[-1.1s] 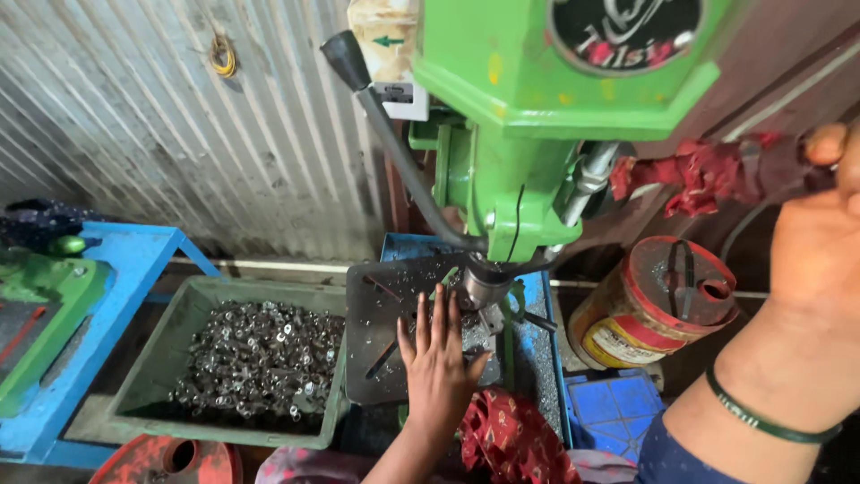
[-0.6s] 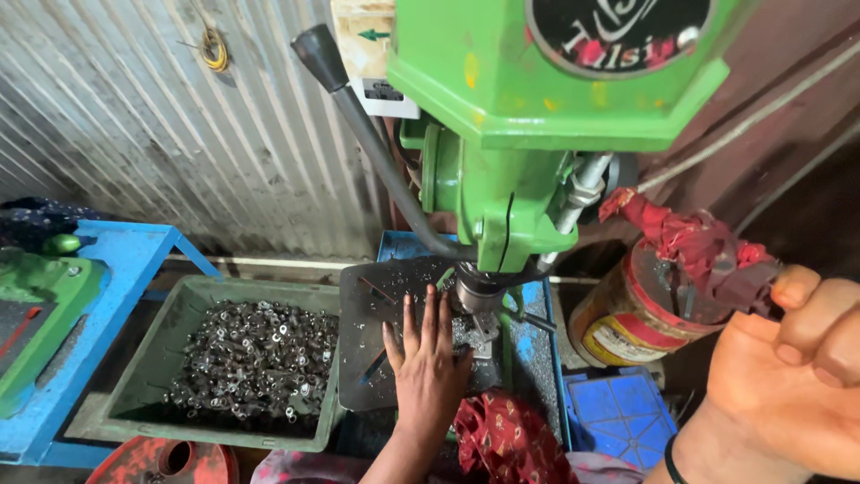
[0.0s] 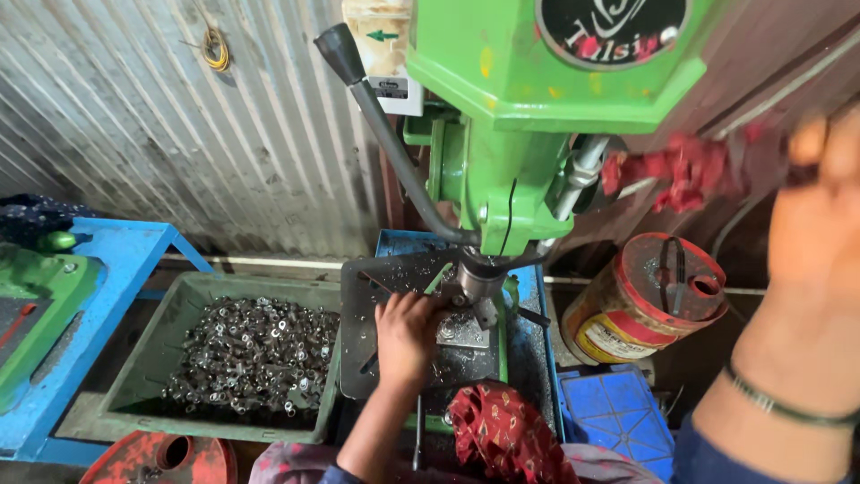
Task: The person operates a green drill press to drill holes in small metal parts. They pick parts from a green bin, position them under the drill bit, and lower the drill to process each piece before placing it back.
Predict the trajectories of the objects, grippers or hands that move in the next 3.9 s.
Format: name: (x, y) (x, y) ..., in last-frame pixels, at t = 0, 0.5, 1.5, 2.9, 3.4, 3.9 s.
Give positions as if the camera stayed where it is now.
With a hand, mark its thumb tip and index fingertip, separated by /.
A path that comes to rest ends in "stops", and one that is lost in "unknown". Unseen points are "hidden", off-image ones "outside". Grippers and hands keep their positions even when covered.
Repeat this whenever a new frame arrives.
drill press feed lever wrapped in red cloth: (705, 167) (705, 117) (694, 119) (681, 193) (684, 110) (684, 112)
left hand: (440, 315)/(439, 301) (436, 360)/(407, 347) (449, 325)/(435, 300) (438, 298)/(431, 310) (435, 319)/(431, 309) (435, 324)/(433, 310)
right hand: outside outside/(847, 105) outside/(848, 134) outside/(853, 258) outside/(852, 100) outside/(844, 103)

